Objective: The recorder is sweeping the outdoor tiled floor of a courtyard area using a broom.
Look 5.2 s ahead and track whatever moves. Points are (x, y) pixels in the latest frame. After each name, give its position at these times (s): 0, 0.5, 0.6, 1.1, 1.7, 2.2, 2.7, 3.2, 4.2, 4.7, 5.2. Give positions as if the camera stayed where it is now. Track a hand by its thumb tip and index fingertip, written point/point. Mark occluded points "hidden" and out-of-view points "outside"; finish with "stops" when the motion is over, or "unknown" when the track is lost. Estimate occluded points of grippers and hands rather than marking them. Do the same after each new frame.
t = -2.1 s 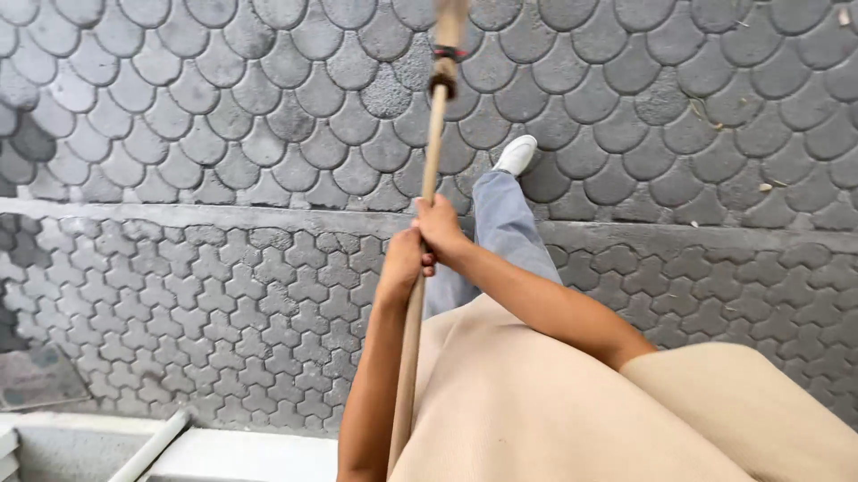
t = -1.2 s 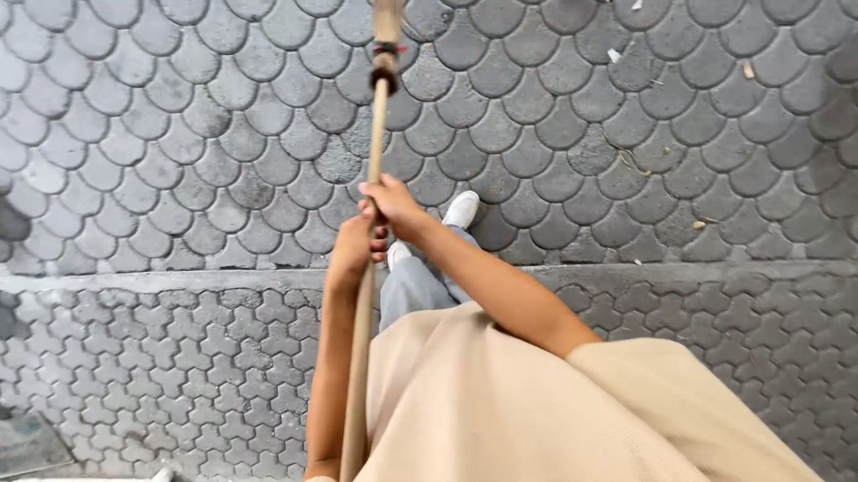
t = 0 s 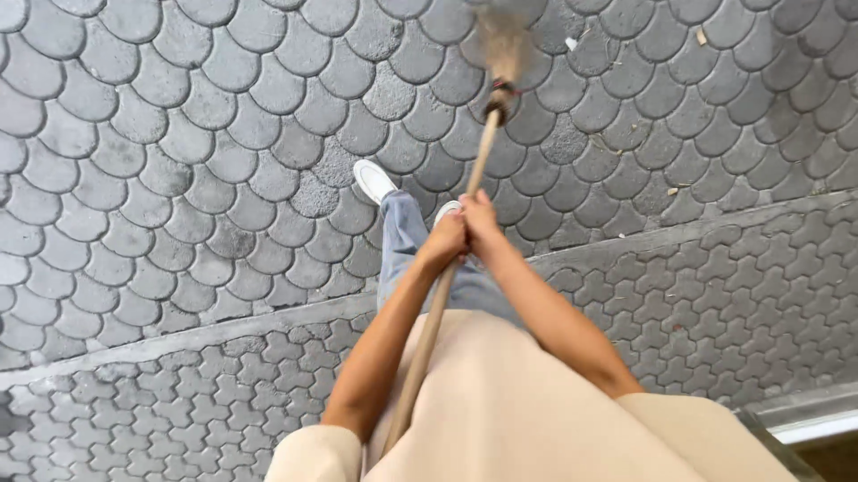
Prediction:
wooden-handled straw broom: (475, 181) (249, 179) (250, 178) (429, 115) (446, 62) outside outside outside outside outside outside
left hand: (466, 223)/(471, 237) (265, 230)/(289, 245) (263, 224)/(289, 240) (397, 158)/(411, 178) (421, 95)/(431, 113) (327, 30)/(344, 46) (447, 22)/(457, 41) (461, 25)/(472, 50) outside outside outside
right hand: (445, 199)/(455, 189) (249, 209)/(268, 189) (249, 208)/(268, 188) (407, 138)/(426, 125) (425, 88)/(442, 83) (321, 19)/(324, 20) (446, 10)/(460, 1) (455, 21)/(460, 17) outside outside outside

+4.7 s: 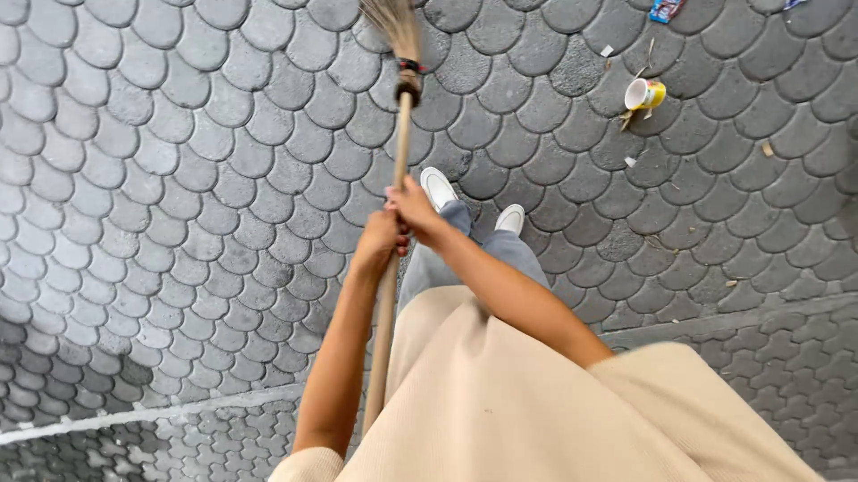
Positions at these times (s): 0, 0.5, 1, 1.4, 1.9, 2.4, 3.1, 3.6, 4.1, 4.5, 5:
wooden-handled straw broom: (401, 167) (440, 130) (485, 93) (488, 56) (539, 149) (350, 83) outside outside outside outside outside
left hand: (392, 207)/(406, 222) (426, 176)/(437, 186) (460, 122)/(471, 138) (470, 103)/(480, 117) (512, 182)/(516, 201) (346, 129)/(360, 139) (469, 11)/(478, 35) (414, 3)/(428, 21) outside outside outside
right hand: (384, 194)/(388, 184) (431, 150)/(436, 143) (468, 120)/(479, 111) (466, 86)/(477, 71) (513, 167)/(529, 158) (341, 110)/(353, 90) (460, 3)/outside outside outside outside outside

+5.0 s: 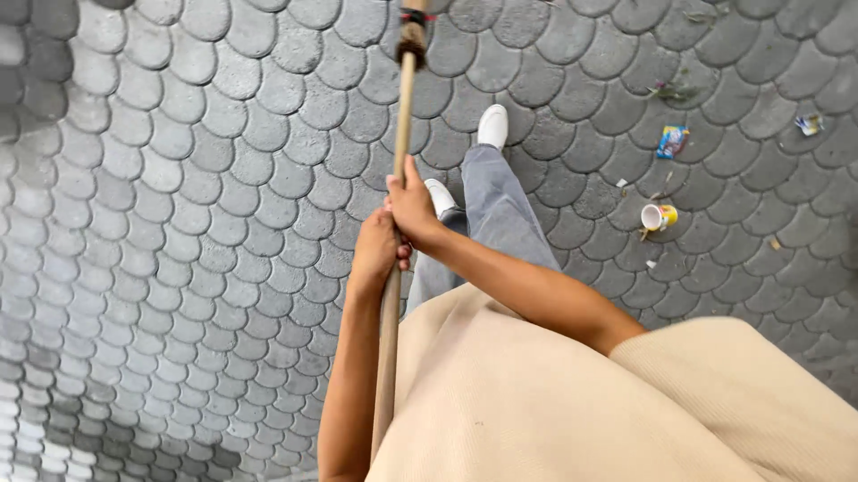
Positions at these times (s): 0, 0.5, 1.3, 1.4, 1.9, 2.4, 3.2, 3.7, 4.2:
wooden-handled straw broom: (401, 158) (517, 109) (530, 45) (572, 45) (438, 15) outside outside (203, 45) outside
left hand: (388, 203)/(403, 212) (499, 148)/(510, 162) (510, 89)/(521, 105) (546, 90)/(552, 103) (433, 67)/(446, 84) (434, 26)/(450, 53) (396, 22)/(419, 49) (212, 86)/(236, 89) outside
right hand: (394, 177)/(409, 156) (501, 134)/(515, 120) (517, 71)/(533, 56) (550, 71)/(570, 55) (427, 29)/(444, 7) (435, 0)/outside (405, 5)/outside (212, 79)/(226, 57) outside

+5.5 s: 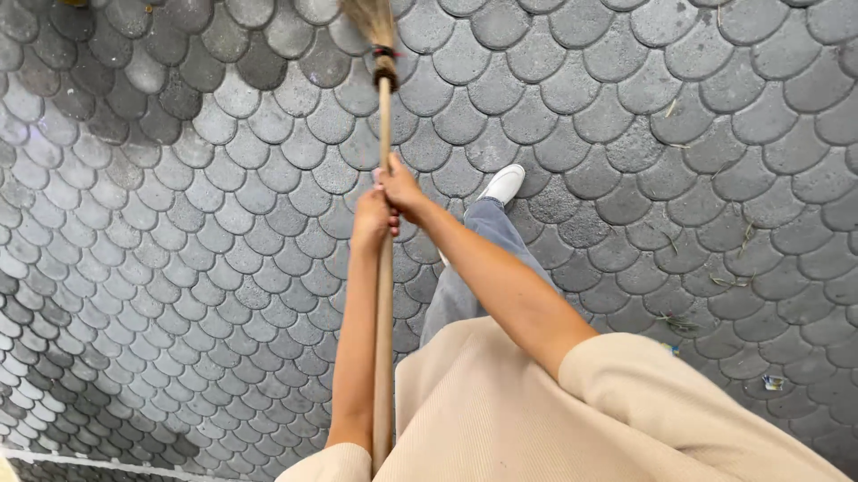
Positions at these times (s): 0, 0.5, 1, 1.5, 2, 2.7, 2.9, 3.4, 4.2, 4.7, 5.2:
wooden-handled straw broom: (385, 150) (534, 141) (445, 121) (302, 34) (454, 89) (507, 22) (527, 22) (436, 49) outside outside outside
left hand: (380, 185)/(392, 191) (499, 193)/(509, 205) (418, 165)/(428, 178) (283, 95)/(302, 108) (412, 120)/(420, 141) (462, 53)/(462, 80) (470, 49)/(473, 77) (391, 81)/(396, 104) (484, 21)/(481, 38) outside outside
right hand: (369, 175)/(383, 153) (507, 172)/(531, 151) (423, 146)/(445, 130) (281, 68)/(313, 41) (403, 90)/(440, 82) (470, 51)/(500, 48) (487, 47)/(525, 43) (403, 71)/(436, 66) outside/(533, 1) outside outside

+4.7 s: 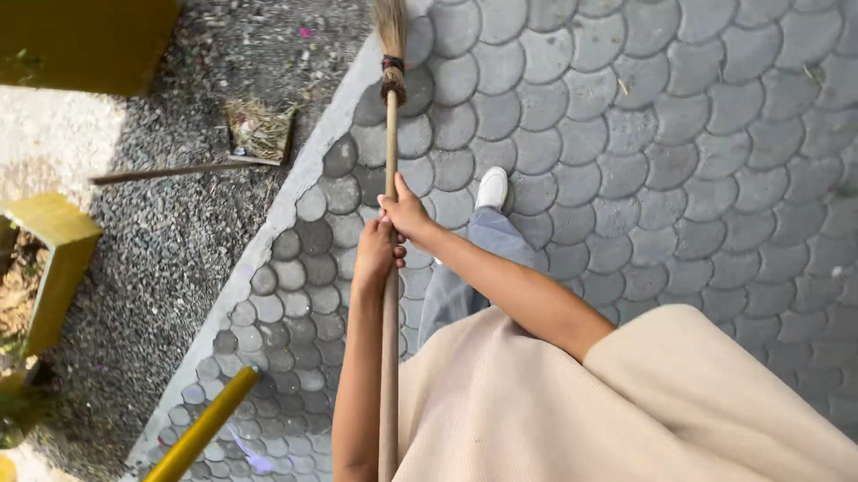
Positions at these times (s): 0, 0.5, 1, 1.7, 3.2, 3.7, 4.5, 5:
wooden-handled straw broom: (391, 171) (464, 148) (497, 122) outside outside outside outside outside
left hand: (388, 221)/(396, 224) (434, 199)/(443, 205) (458, 156)/(463, 170) (374, 8)/(379, 37) outside outside outside outside
right hand: (386, 201)/(401, 174) (439, 181)/(465, 156) (462, 134)/(494, 129) outside outside outside outside outside

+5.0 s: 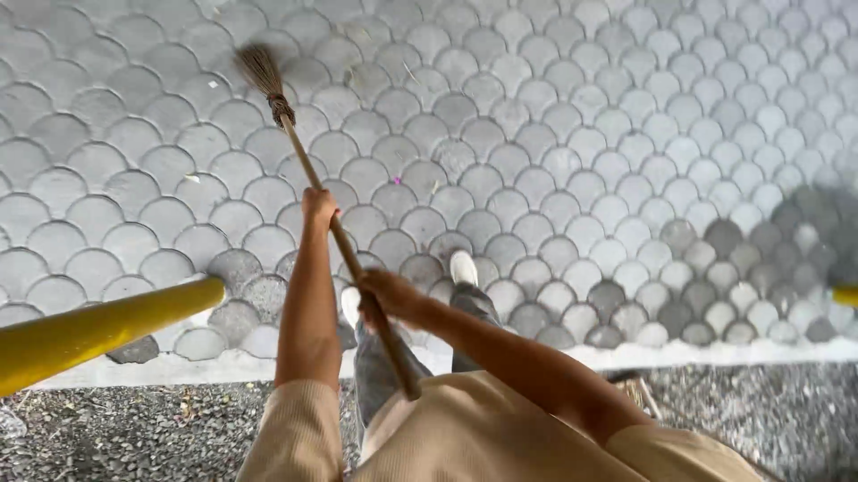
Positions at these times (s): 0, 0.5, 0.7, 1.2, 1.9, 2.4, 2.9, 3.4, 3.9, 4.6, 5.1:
wooden-handled straw broom: (326, 212) (358, 294) (355, 304) (448, 376) (272, 353) (365, 381) (343, 380) (262, 356) (385, 358) (469, 319) (385, 280)
left hand: (333, 203)/(333, 208) (371, 294)/(373, 303) (369, 312)/(372, 320) (455, 366)/(457, 383) (293, 355)/(291, 370) (380, 394)/(376, 403) (356, 392)/(354, 408) (281, 363)/(276, 384) (399, 363)/(395, 377) (471, 316)/(470, 331) (392, 285)/(394, 300)
right hand: (364, 293)/(368, 301) (409, 445)/(405, 458) (369, 365)/(373, 360) outside (248, 472)/(267, 440) (323, 468)/(347, 441) outside/(329, 462) (224, 460)/(252, 425) (344, 437)/(369, 412) (459, 375)/(474, 355) (390, 357)/(402, 335)

